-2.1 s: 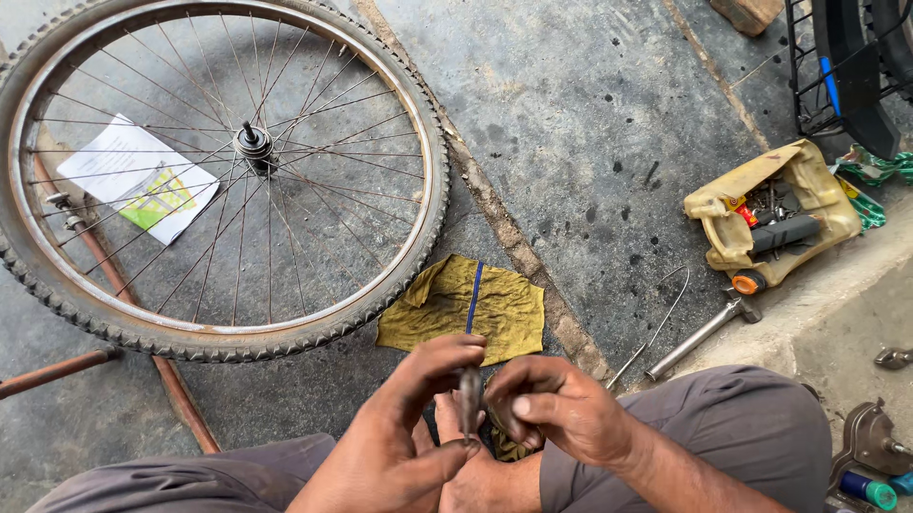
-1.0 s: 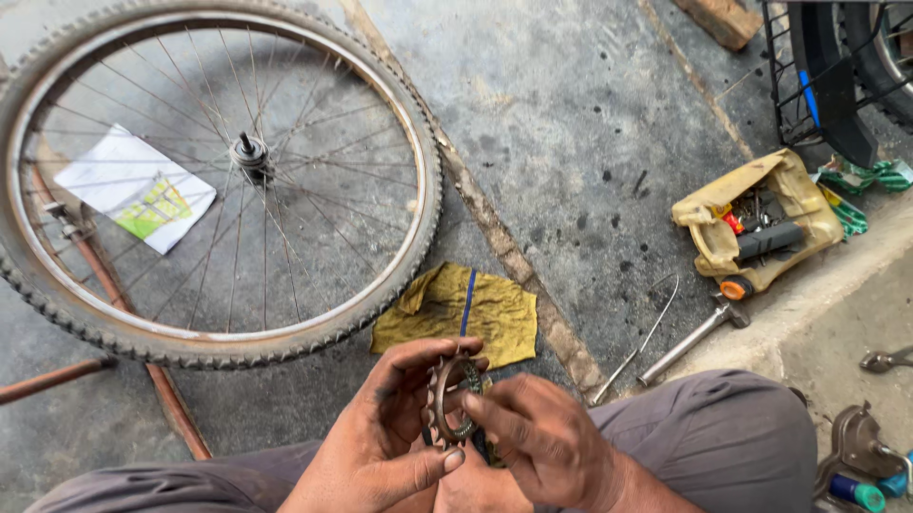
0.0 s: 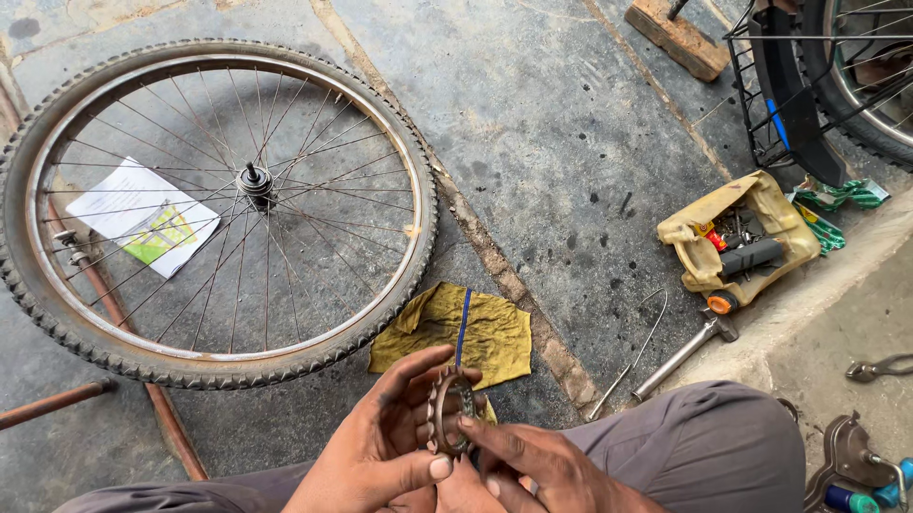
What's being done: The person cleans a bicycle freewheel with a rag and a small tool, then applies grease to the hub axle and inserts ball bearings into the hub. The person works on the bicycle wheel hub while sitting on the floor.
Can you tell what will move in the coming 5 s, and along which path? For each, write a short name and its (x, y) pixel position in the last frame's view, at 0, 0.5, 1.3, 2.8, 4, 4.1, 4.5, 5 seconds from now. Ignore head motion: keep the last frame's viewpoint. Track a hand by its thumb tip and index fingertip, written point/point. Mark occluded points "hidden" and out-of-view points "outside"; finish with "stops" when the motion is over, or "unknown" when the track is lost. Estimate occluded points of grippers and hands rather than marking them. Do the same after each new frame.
toothed metal freewheel ring: (452, 413) (449, 399) (471, 424) (468, 415) (482, 426) (483, 424) (485, 430) (490, 445)
left hand: (442, 458)/(447, 355) (453, 445)/(445, 348) (433, 441)/(459, 351) (441, 438)/(463, 359) (461, 452)/(482, 373) (478, 459)/(483, 371) (500, 482)/(475, 360) outside/(473, 370)
right hand: (497, 475)/(466, 424) (502, 455)/(503, 384) (478, 478)/(474, 354) (526, 432)/(527, 369) (509, 459)/(510, 441) (518, 447)/(520, 434) (528, 429)/(529, 417) (538, 438)/(529, 427)

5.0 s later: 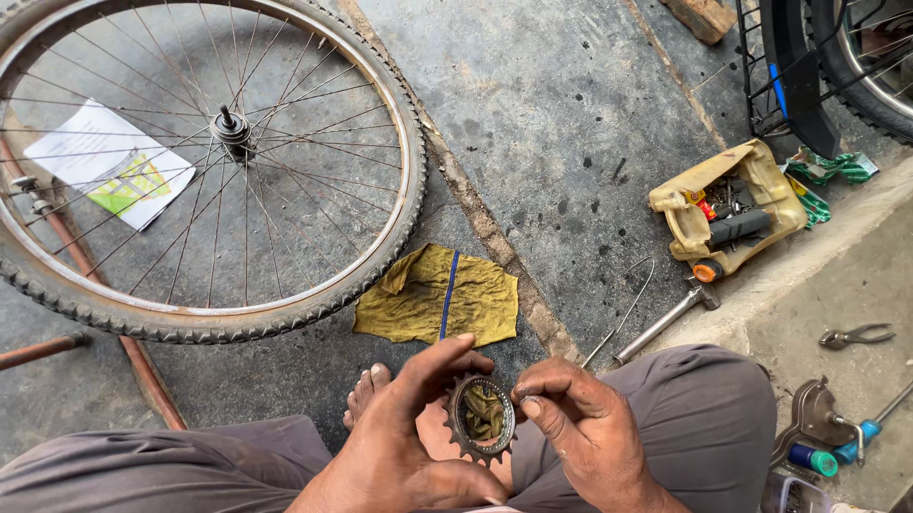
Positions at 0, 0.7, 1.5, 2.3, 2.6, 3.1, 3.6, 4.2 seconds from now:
toothed metal freewheel ring: (481, 416) (461, 433) (458, 440) (457, 438) (456, 436) (465, 410) (474, 424) (453, 372)
left hand: (492, 497)/(464, 339) (428, 360)/(487, 395) (432, 370)/(483, 407) (447, 372)/(482, 404) (439, 368)/(481, 410) (483, 447)/(453, 332) (484, 459)/(473, 343) (443, 373)/(448, 325)
right hand: (528, 407)/(519, 396) (497, 436)/(489, 416) (539, 441)/(506, 429) (525, 442)/(476, 437) (533, 438)/(489, 423) (510, 398)/(499, 356) (506, 422)/(485, 402) (541, 371)/(539, 361)

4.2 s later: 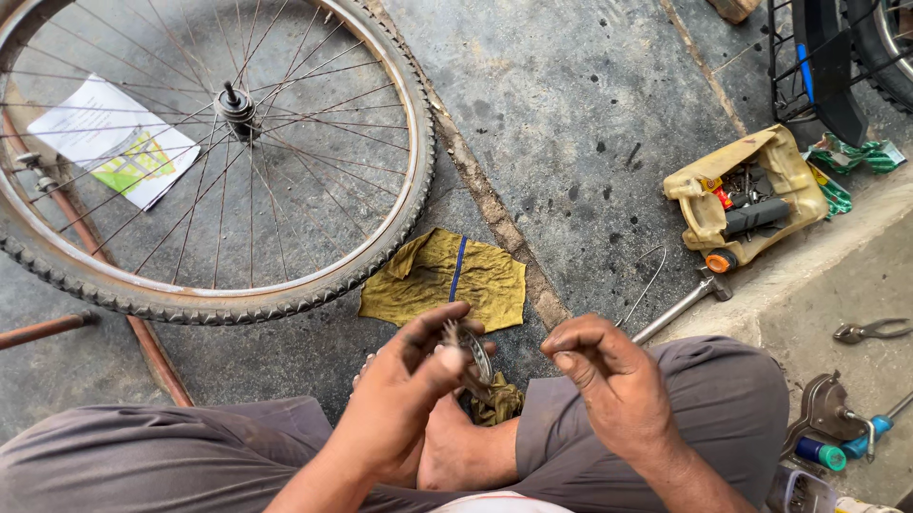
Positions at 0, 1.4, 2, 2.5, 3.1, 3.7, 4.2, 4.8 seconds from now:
toothed metal freewheel ring: (468, 353) (458, 422) (462, 452) (459, 454) (462, 439) (465, 431) (469, 355) (481, 379)
left hand: (460, 353)/(464, 307) (451, 344)/(505, 397) (478, 378)/(506, 423) (477, 381)/(503, 431) (458, 367)/(430, 355) (461, 356)/(442, 354) (436, 311)/(484, 369) (442, 330)/(506, 352)
right hand: (558, 356)/(556, 346) (518, 395)/(515, 380) (511, 448)/(487, 438) (515, 436)/(485, 424) (531, 427)/(495, 409) (537, 398)/(483, 397) (501, 381)/(499, 344) (506, 342)/(488, 326)

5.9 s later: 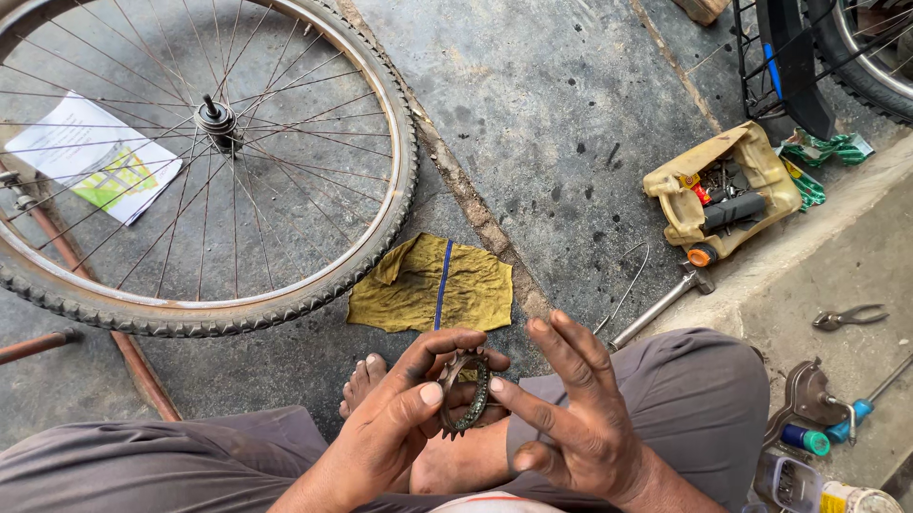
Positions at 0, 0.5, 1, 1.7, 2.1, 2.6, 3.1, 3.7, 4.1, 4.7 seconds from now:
toothed metal freewheel ring: (464, 392) (463, 397) (444, 404) (453, 419) (451, 404) (463, 400) (471, 390) (473, 400) (465, 404) (466, 393)
left hand: (430, 385)/(478, 341) (425, 359)/(479, 346) (413, 348)/(476, 368) (437, 352)/(474, 386) (436, 351)/(466, 372) (447, 359)/(479, 371) (435, 379)/(469, 343) (467, 452)/(479, 362) (427, 431)/(459, 342) (443, 437)/(453, 337)
right hand: (514, 467)/(485, 388) (535, 474)/(490, 392) (550, 459)/(475, 404) (490, 478)/(461, 402) (554, 413)/(474, 386) (506, 454)/(464, 384) (555, 448)/(484, 382) (581, 424)/(482, 405) (589, 469)/(497, 390) (541, 469)/(486, 376)

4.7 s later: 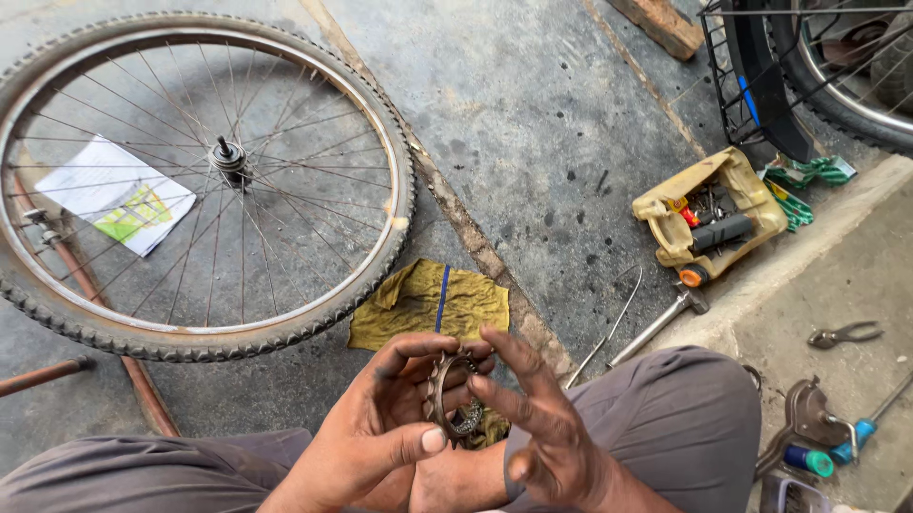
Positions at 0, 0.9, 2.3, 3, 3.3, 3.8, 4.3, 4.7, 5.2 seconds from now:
toothed metal freewheel ring: (455, 395) (458, 401) (450, 415) (446, 397) (440, 396) (439, 393) (446, 398) stops
left hand: (434, 435)/(443, 343) (452, 446)/(449, 356) (451, 417)/(444, 387) (408, 424)/(439, 319) (400, 417)/(443, 335) (433, 451)/(432, 338) (451, 463)/(438, 349) (459, 459)/(431, 367) (445, 436)/(434, 386)
right hand: (527, 464)/(475, 381) (530, 466)/(481, 386) (490, 469)/(490, 346) (469, 478)/(481, 353) (511, 487)/(466, 397) (554, 438)/(462, 396) (513, 463)/(467, 385) (508, 487)/(465, 401) (501, 495)/(460, 408)

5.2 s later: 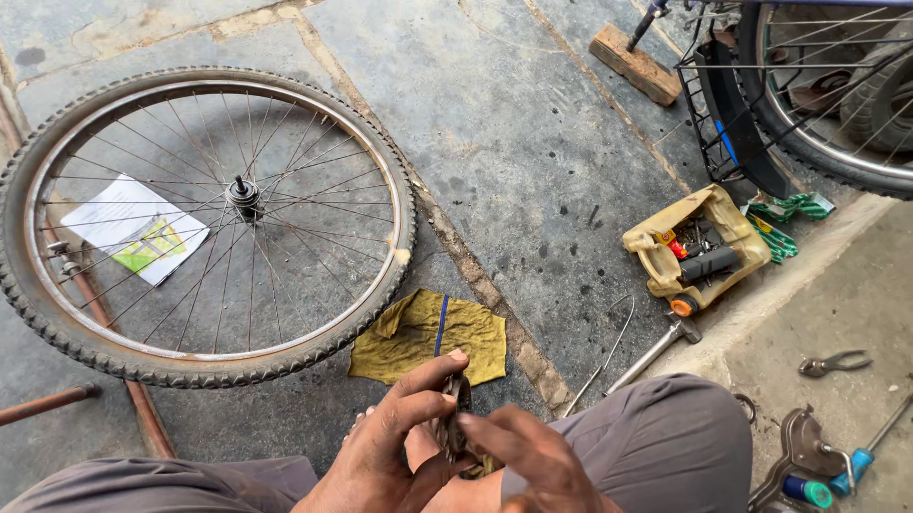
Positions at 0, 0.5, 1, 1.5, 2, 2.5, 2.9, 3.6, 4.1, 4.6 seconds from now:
toothed metal freewheel ring: (456, 415) (464, 423) (459, 416) (452, 413) (481, 423) (484, 386) (450, 396) (450, 423) (448, 425) (449, 440)
left hand: (455, 457)/(445, 404) (463, 470)/(465, 408) (466, 471)/(442, 377) (468, 474)/(438, 379) (472, 443)/(467, 413) (445, 429)/(433, 339) (442, 428)/(447, 348) (410, 381)/(473, 388) (411, 371)/(473, 396) (460, 398)/(468, 407)
right hand: outside/(469, 429) (490, 476)/(472, 405) (519, 507)/(481, 416) (543, 496)/(475, 428) (457, 463)/(486, 345) (470, 450)/(503, 328) (488, 449)/(488, 383) (512, 425)/(478, 411) (503, 433)/(473, 406) (495, 423)/(464, 416)

